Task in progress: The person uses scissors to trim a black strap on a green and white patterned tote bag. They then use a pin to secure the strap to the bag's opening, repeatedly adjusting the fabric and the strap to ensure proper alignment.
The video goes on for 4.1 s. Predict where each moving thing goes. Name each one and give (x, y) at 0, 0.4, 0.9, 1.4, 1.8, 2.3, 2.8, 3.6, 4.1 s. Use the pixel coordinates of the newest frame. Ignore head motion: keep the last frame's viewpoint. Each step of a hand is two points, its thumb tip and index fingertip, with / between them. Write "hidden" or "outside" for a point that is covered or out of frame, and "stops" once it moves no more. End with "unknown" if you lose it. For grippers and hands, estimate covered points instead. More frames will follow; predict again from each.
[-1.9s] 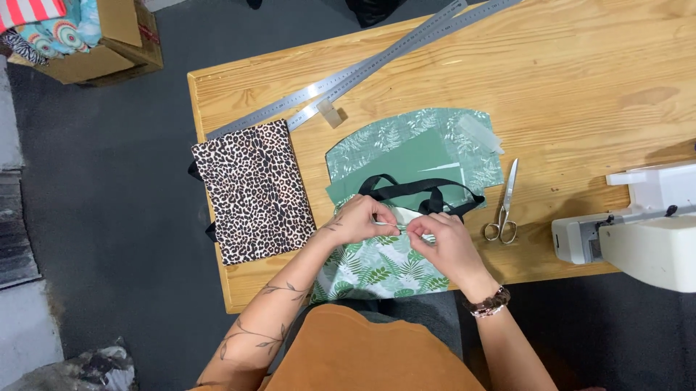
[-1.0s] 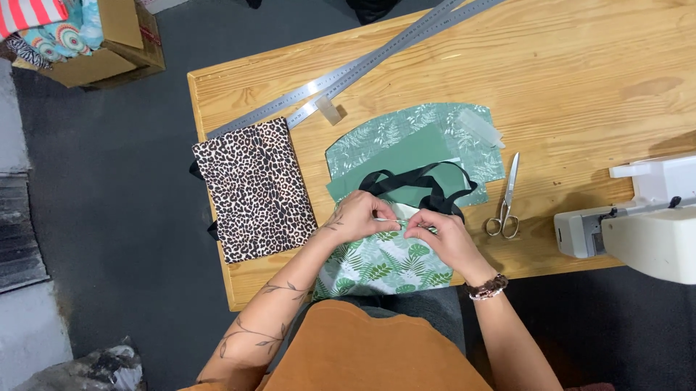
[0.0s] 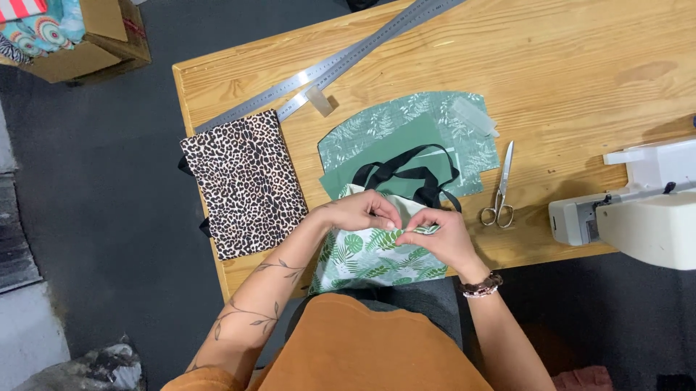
green and white leaf-print tote bag with black straps: (385, 242) (380, 238) (377, 250) (422, 313) outside outside outside outside outside
left hand: (396, 227)/(402, 228) (355, 183)/(360, 175) (335, 215)/(343, 207) (391, 318)/(394, 307) outside/(457, 385) outside outside outside outside
right hand: (396, 236)/(408, 228) (418, 202)/(416, 205) (340, 216)/(340, 201) (405, 318)/(415, 312) outside outside outside outside outside

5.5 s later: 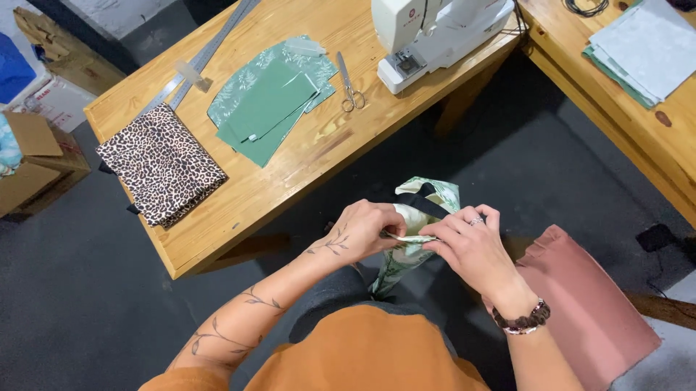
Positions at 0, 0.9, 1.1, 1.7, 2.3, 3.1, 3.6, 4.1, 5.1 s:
green and white leaf-print tote bag with black straps: (415, 231) (416, 229) (416, 233) (417, 228) (413, 231) (388, 220) (361, 209) (337, 208) (219, 161)
left hand: (401, 243)/(397, 238) (419, 249)/(419, 241) (417, 255)/(418, 245) (422, 249)/(417, 249) (389, 240)/(391, 237) (371, 232)/(367, 222) (354, 229)/(354, 227) (336, 221)/(336, 218) (216, 167)/(216, 162)
right hand: (423, 243)/(426, 234) (427, 242)/(431, 236) (426, 252)/(428, 239) (421, 255)/(426, 245) (426, 245)/(427, 245) (423, 225)/(422, 223) (373, 216)/(375, 216) (348, 213)/(354, 212) (227, 158)/(235, 152)

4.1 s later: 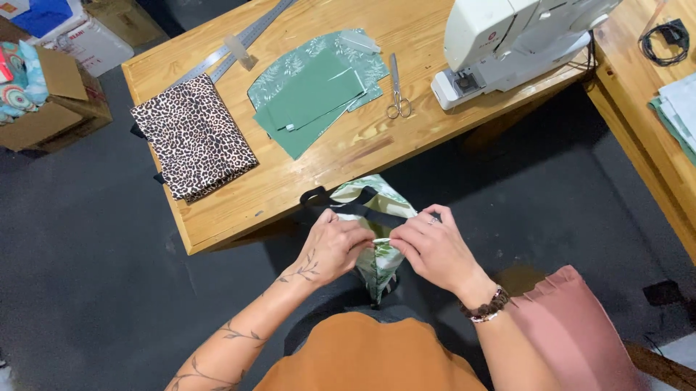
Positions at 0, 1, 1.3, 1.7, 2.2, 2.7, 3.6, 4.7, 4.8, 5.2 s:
green and white leaf-print tote bag with black straps: (377, 231) (267, 162) (261, 145) (276, 115) (267, 100) (261, 93) (265, 94) (263, 83) (264, 84) (266, 90)
small sewing pin: hidden hidden hidden hidden hidden hidden hidden hidden (297, 46) (259, 39)
left hand: (374, 244)/(374, 241) (262, 168)/(262, 162) (251, 138)/(252, 133) (265, 96)/(266, 95) (255, 83)/(260, 85) (260, 89)/(259, 84) (265, 82)/(266, 80) (257, 73)/(258, 73) (256, 74)/(257, 73) (258, 80)/(259, 80)
right hand: (390, 240)/(395, 239) (276, 161)/(285, 156) (267, 132)/(270, 129) (280, 89)/(279, 84) (266, 73)/(275, 82) (252, 73)/(258, 74) (260, 75)/(263, 75) (295, 45)/(299, 36) (295, 45)/(299, 39) (259, 41)/(258, 40)

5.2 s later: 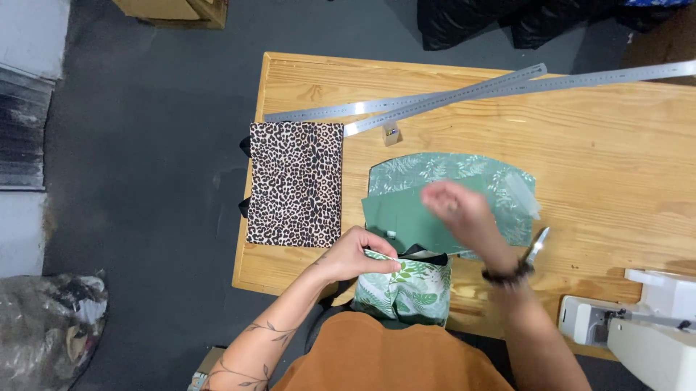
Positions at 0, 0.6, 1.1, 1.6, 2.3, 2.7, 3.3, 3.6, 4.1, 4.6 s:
green and white leaf-print tote bag with black straps: (402, 288) (399, 305) (397, 305) (396, 305) (399, 308) (399, 308) (402, 320) (401, 335) (425, 369) outside
small sewing pin: (425, 198) (399, 274) (400, 280) (397, 279) hidden hidden hidden hidden hidden hidden
left hand: (400, 272)/(400, 260) (396, 282)/(391, 274) (393, 284)/(390, 270) (395, 284)/(390, 272) (394, 281)/(398, 281) (401, 290)/(405, 292) (392, 290)/(395, 289) (398, 333)/(402, 319) (420, 382)/(427, 371) outside
right hand: (424, 202)/(423, 196) (410, 283)/(404, 280) (406, 284)/(404, 282) (405, 278)/(405, 279) (411, 285)/(412, 291) (404, 296)/(410, 292) (418, 293)/(411, 287) (413, 323)/(414, 321) (428, 376)/(433, 366) outside

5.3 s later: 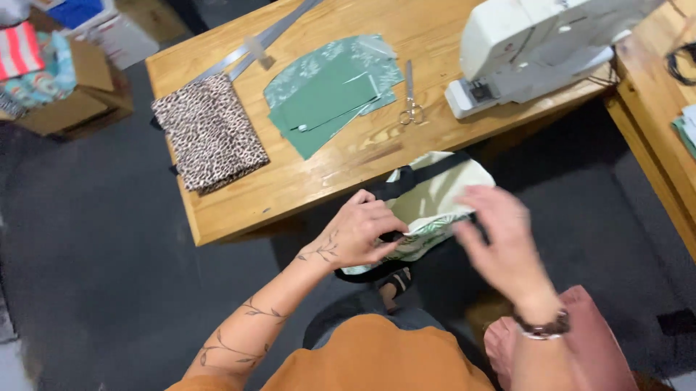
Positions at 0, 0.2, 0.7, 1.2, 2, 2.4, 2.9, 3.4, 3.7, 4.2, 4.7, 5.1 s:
green and white leaf-print tote bag with black straps: (419, 215) (387, 210) (352, 210) (359, 189) (312, 162) (284, 137) (294, 105) (304, 119) (312, 136) (316, 148) (275, 129) (291, 125)
left hand: (400, 241)/(400, 232) (386, 249)/(385, 231) (324, 226)/(333, 207) (320, 181)/(321, 190) (290, 192)/(290, 187) (260, 130)/(263, 138) (269, 80)/(273, 86) (239, 77)/(242, 84) (173, 163)/(177, 164) (144, 204)/(132, 200) (265, 111)/(266, 100) (282, 122)/(283, 114)
right hand: (458, 225)/(455, 204) (383, 246)/(383, 220) (386, 222)/(385, 224) (393, 159)/(378, 161) (317, 179)/(315, 176) (288, 131)/(287, 128) (328, 87)/(328, 71) (296, 106)/(300, 105) (313, 116)/(315, 113) (319, 118)/(321, 110) (290, 115)/(286, 110) (297, 113)/(293, 104)

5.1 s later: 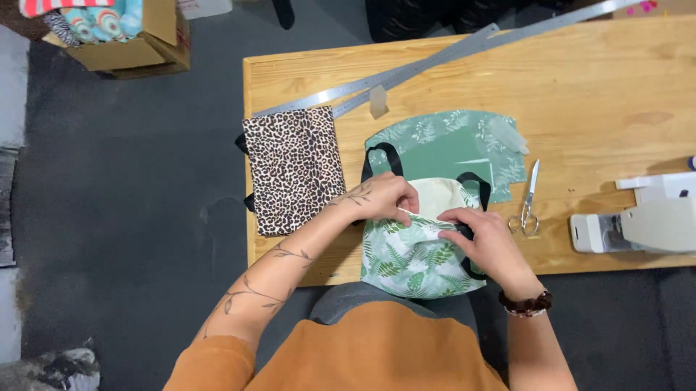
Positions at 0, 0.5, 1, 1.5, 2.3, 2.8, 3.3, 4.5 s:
green and white leaf-print tote bag with black straps: (422, 239) (421, 231) (417, 230) (418, 230) (416, 229) (418, 227) (418, 226) (420, 218)
left hand: (408, 226)/(411, 214) (410, 220)/(404, 219) (407, 226)/(404, 221) (403, 233)/(401, 226) (399, 228)/(398, 221) (400, 231)/(402, 221) (404, 224)/(406, 218) (405, 202)/(409, 198)
right hand: (438, 235)/(437, 221) (433, 225)/(432, 220) (424, 225)/(422, 226) (420, 234)/(430, 228) (426, 221)/(426, 225) (421, 225)/(424, 222) (421, 226)/(422, 222) (419, 196)/(414, 199)

